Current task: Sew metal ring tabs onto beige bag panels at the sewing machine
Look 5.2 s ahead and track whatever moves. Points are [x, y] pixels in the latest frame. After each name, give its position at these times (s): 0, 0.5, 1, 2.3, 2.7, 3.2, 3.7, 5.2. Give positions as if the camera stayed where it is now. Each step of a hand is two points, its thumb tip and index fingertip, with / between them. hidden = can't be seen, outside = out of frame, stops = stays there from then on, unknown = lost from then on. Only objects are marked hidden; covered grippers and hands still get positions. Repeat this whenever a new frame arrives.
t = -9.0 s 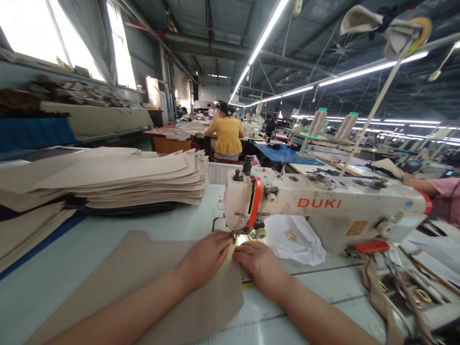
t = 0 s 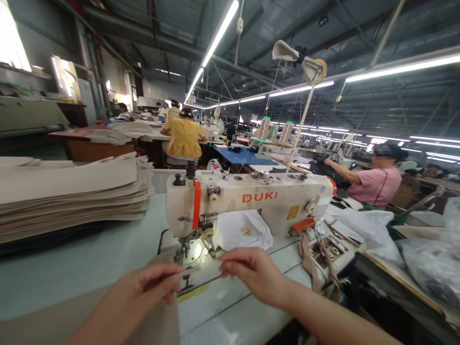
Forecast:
small beige fabric tab: [193, 269] [184, 271] [177, 272] [166, 280] [158, 280] [160, 287] [159, 290] [168, 279]
right hand: [225, 261]/[218, 262] [234, 222]/[236, 216] unknown

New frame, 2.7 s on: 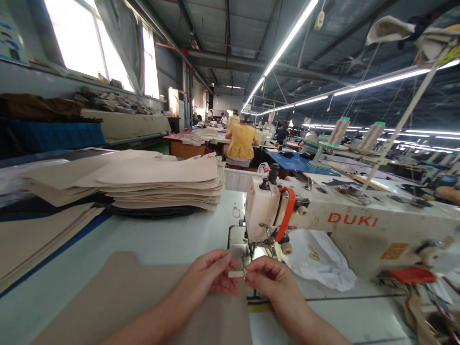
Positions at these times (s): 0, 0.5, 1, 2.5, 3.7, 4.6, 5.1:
beige fabric bag panel: [140, 302] [140, 302] [140, 302] [140, 302] [140, 302] [137, 328] [138, 344]
small beige fabric tab: [236, 274] [238, 282] [237, 285] [244, 276] [243, 281] [252, 277] [242, 274]
left hand: [240, 260]/[235, 269] [246, 285]/[240, 282] [242, 288]/[237, 283] [244, 285]/[239, 274] [244, 283]/[243, 289] [231, 299]/[237, 261] [237, 289]/[241, 274]
right hand: [244, 277]/[246, 276] [242, 282]/[245, 281] [243, 281]/[246, 282] [247, 279]/[251, 285] [244, 283]/[244, 287] [253, 281]/[255, 283] [245, 276]/[246, 279]

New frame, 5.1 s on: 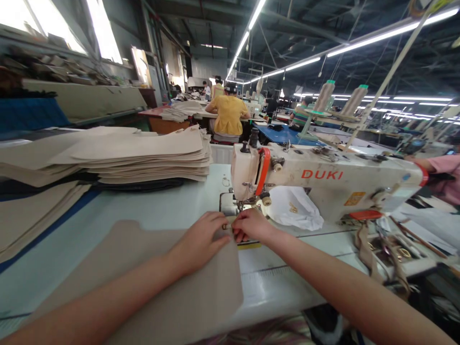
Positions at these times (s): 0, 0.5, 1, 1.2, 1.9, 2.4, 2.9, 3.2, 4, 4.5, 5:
beige fabric bag panel: [147, 273] [149, 276] [152, 273] [152, 270] [154, 262] [155, 257] [154, 256] [155, 256] [159, 252] [158, 254] [154, 255]
left hand: [227, 237]/[230, 227] [230, 226]/[231, 234] [227, 227]/[230, 234] [227, 227]/[230, 235] [227, 227]/[229, 236] [227, 227]/[229, 236] [230, 228]/[229, 238] stops
right hand: [233, 229]/[234, 230] [234, 229]/[235, 229] [234, 228]/[235, 229] [234, 227]/[235, 230] [239, 232]/[236, 236] [240, 253]/[238, 252] [233, 254]/[232, 255] [233, 253]/[231, 255] [232, 252]/[231, 254] stops

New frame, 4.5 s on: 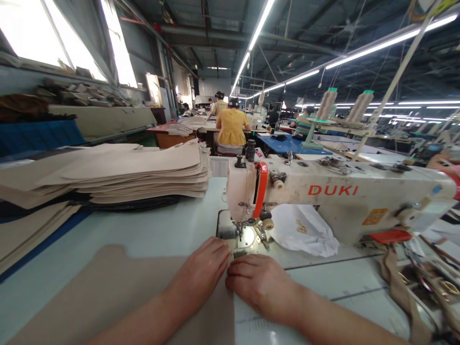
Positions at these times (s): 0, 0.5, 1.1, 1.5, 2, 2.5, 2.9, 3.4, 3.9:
beige fabric bag panel: [138, 295] [133, 297] [130, 300] [148, 286] [159, 275] [161, 273] [160, 271] [153, 282] [152, 284]
left hand: [232, 255]/[229, 268] [231, 256]/[230, 267] [223, 261]/[234, 266] [234, 250]/[244, 251] [238, 242]/[245, 243] [239, 239]/[244, 243] [239, 240]/[244, 243] [238, 243]/[244, 244] [237, 243]/[243, 247]
right hand: [231, 289]/[229, 291] [231, 285]/[229, 288] [230, 276]/[231, 276] [240, 264]/[242, 264] [243, 258]/[241, 254] [242, 258]/[242, 253] [242, 255]/[241, 252] [243, 259]/[240, 253] [243, 265]/[240, 261]

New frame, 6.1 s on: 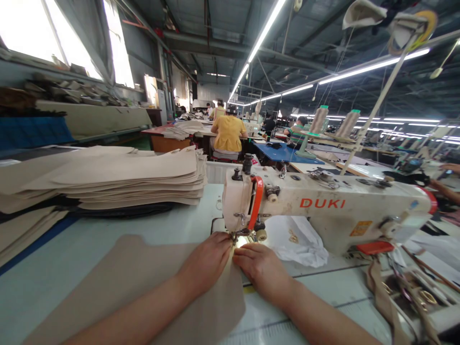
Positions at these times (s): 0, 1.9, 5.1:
beige fabric bag panel: [147, 288] [41, 300] hidden
left hand: [230, 247]/[237, 252] outside unknown

